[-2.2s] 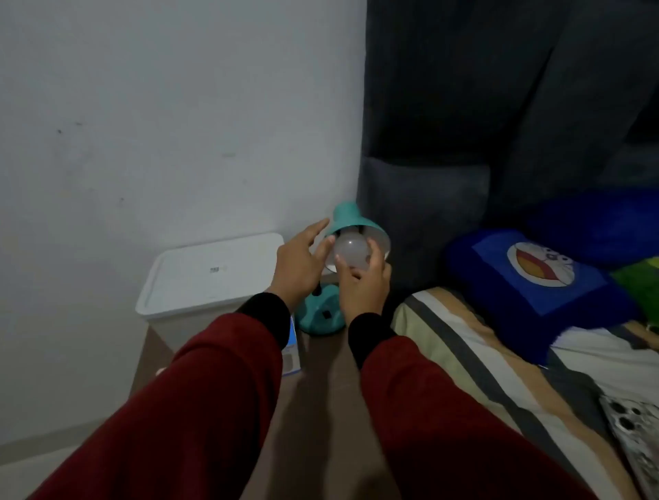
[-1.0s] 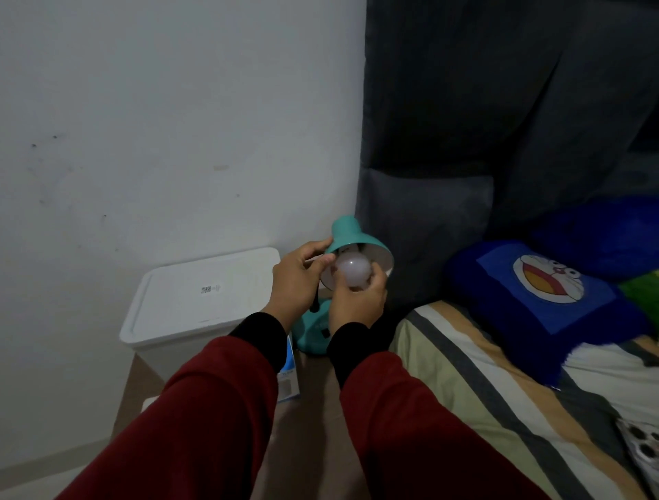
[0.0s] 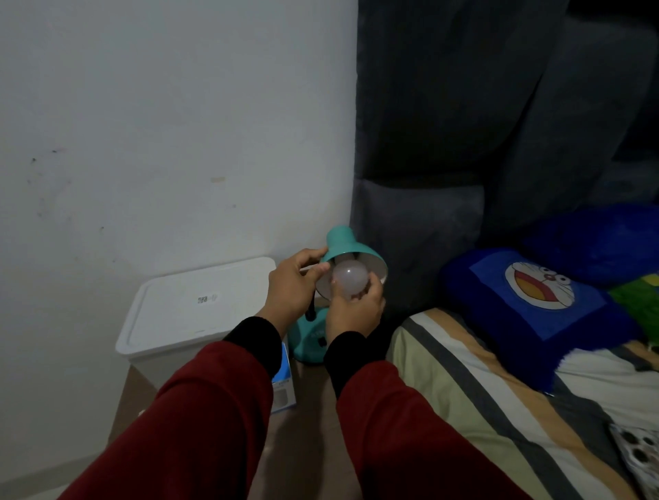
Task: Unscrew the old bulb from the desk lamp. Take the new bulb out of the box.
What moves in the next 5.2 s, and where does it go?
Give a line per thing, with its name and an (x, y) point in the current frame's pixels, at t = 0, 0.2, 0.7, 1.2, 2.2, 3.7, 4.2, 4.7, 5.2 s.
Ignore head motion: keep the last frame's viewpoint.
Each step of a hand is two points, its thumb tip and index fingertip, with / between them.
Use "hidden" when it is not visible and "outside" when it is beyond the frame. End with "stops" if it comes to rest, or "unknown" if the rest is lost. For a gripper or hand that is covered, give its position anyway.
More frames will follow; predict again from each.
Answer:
white light bulb: (350, 276) (352, 277) (353, 277) (351, 278) (353, 280) (325, 391) (311, 397) stops
blue and white bulb carton: (283, 381) (283, 381) (283, 381) (283, 381) (283, 381) (270, 381) stops
left hand: (327, 263)/(327, 249) (328, 263)/(328, 249) (329, 264)/(329, 250) (329, 264)/(330, 251) (330, 264)/(330, 250) (271, 387)/(263, 358) (263, 384)/(258, 359) (267, 384)/(245, 355) (260, 381)/(245, 355)
right hand: (332, 278)/(369, 270) (335, 270)/(371, 268) (333, 279)/(372, 264) (335, 288)/(365, 263) (335, 288)/(366, 265) (319, 401)/(323, 372) (305, 412)/(307, 379) (296, 384)/(300, 347) (283, 379)/(284, 353)

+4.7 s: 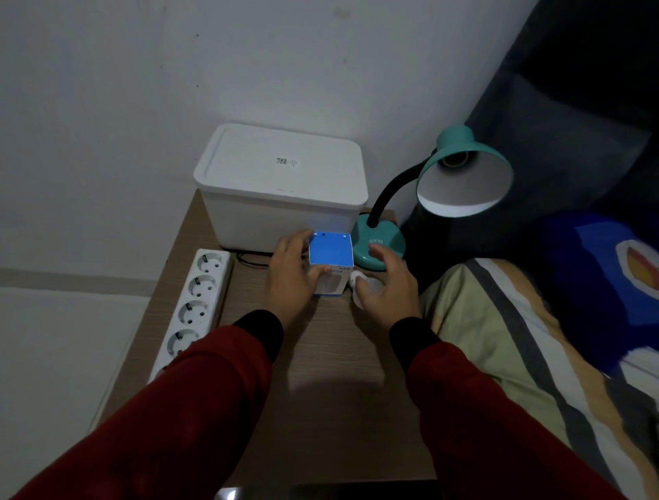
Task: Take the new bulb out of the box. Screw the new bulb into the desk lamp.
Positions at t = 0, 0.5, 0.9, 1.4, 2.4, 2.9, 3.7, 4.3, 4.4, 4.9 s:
white light bulb: hidden hidden hidden (329, 251) (336, 243) (385, 236) (384, 231) (390, 234) (404, 233) (470, 213)
blue and white bulb carton: (331, 263) (330, 260) (331, 260) (330, 263) (326, 265) (331, 266) (331, 265) (332, 263) (333, 264) (344, 273)
left hand: (327, 266)/(312, 232) (321, 261)/(313, 232) (322, 262)/(312, 220) (325, 263)/(320, 204) (324, 265)/(318, 202) (333, 264)/(323, 203) (323, 253)/(322, 238) (326, 259)/(338, 249) (329, 256)/(337, 246) (457, 159)/(467, 133)
right hand: (358, 276)/(371, 243) (345, 267)/(351, 244) (346, 252)/(354, 234) (341, 243)/(347, 231) (328, 253)/(342, 219) (388, 230)/(388, 208) (395, 225)/(398, 209) (386, 244)/(402, 216) (397, 243)/(418, 219) (448, 209)/(484, 199)

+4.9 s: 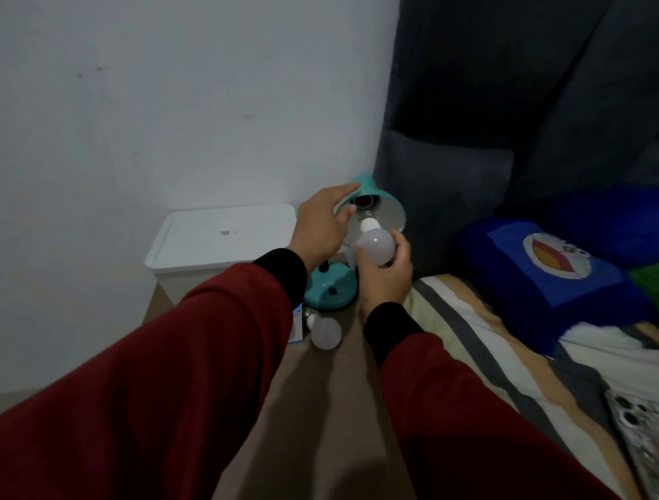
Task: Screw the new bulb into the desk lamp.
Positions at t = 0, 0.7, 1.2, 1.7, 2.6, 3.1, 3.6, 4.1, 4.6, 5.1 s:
white light bulb: (375, 243) (368, 223) stops
right hand: (357, 244)/(386, 230) (350, 221)/(379, 223) (363, 213)/(379, 224) (358, 211)/(373, 223) (359, 215)/(381, 223) (355, 218)/(388, 219) (361, 210)/(381, 223) (357, 215)/(383, 218) (354, 214)/(389, 212) (355, 214)/(382, 212)

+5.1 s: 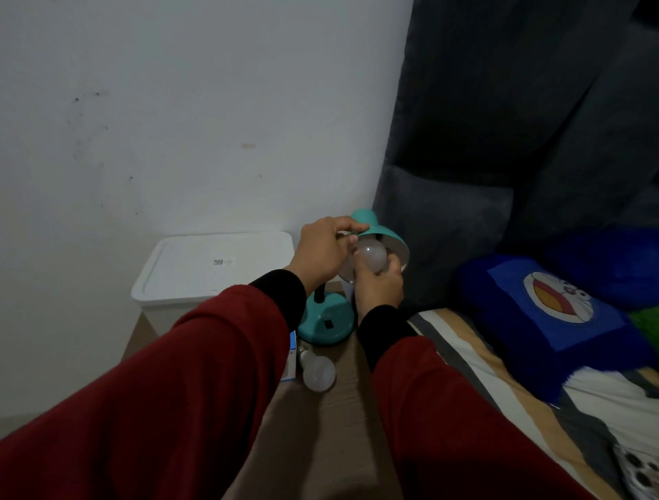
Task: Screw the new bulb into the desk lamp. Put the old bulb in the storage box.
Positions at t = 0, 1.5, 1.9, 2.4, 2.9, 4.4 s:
white storage box lid: (217, 264) (217, 264) (217, 264) (216, 262) (212, 249) outside
left hand: (352, 233)/(363, 225) (164, 315)/(161, 290) (186, 308)/(158, 263) (185, 293)/(155, 267) (181, 270)/(148, 251) outside
right hand: (356, 250)/(383, 248) (274, 334)/(283, 293) (253, 313)/(260, 269) (256, 295)/(266, 269) (246, 271)/(267, 252) outside

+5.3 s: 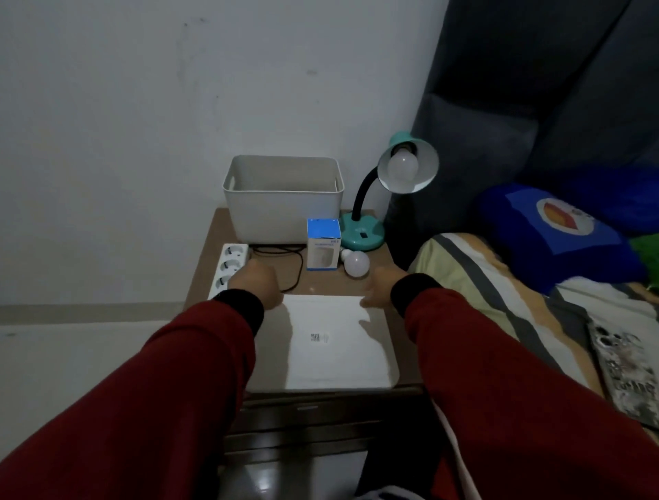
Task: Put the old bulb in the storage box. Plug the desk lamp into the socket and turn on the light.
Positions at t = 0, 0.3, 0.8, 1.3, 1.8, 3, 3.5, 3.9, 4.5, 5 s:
white light bulb: (355, 264) (355, 264) (354, 259) (356, 198) (310, 152) (301, 185) stops
white storage box lid: (318, 340) (318, 340) (318, 340) (318, 340) (318, 340) (318, 340) (318, 340) (318, 340) (315, 338) (303, 241)
left hand: (275, 287)/(263, 281) (277, 264)/(263, 254) (277, 258)/(260, 254) (267, 202)/(253, 197) (262, 150)/(254, 145) (257, 165)/(251, 160) (248, 182)/(239, 177) (283, 319)/(258, 290) (290, 358)/(263, 338) (274, 260)/(244, 244)
right hand: (360, 299)/(369, 285) (344, 261)/(357, 231) (348, 259)/(356, 245) (349, 204)/(357, 185) (308, 160)/(309, 142) (308, 181)/(321, 172) (336, 194)/(349, 191) (343, 320)/(356, 281) (345, 356)/(368, 325) (336, 258)/(359, 239)

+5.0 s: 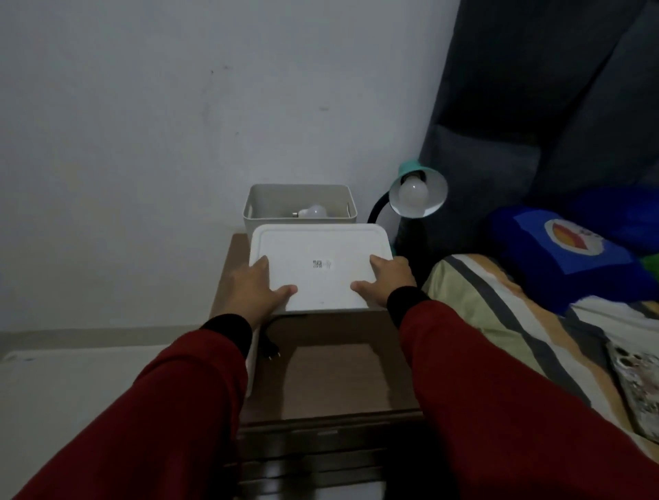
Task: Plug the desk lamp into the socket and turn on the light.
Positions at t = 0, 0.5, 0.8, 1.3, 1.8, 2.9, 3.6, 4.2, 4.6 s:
white storage box lid: (321, 266) (301, 202) stops
black lamp plug with cord: (269, 348) (269, 348) (269, 348) (269, 348) (269, 348) (269, 348) (276, 345) (239, 316) (237, 323)
left hand: (295, 284)/(265, 269) (277, 217)/(255, 205) (274, 210)/(253, 205) (272, 203)/(255, 195) (269, 206)/(249, 210) (220, 301)/(212, 297) (229, 340)/(228, 320) stops
right hand: (353, 282)/(375, 262) (327, 216)/(347, 201) (322, 207)/(342, 197) (323, 202)/(342, 203) (333, 204)/(345, 204) (267, 309)/(274, 292) (273, 336)/(278, 301) (245, 307)/(242, 299) (239, 315)/(236, 306)

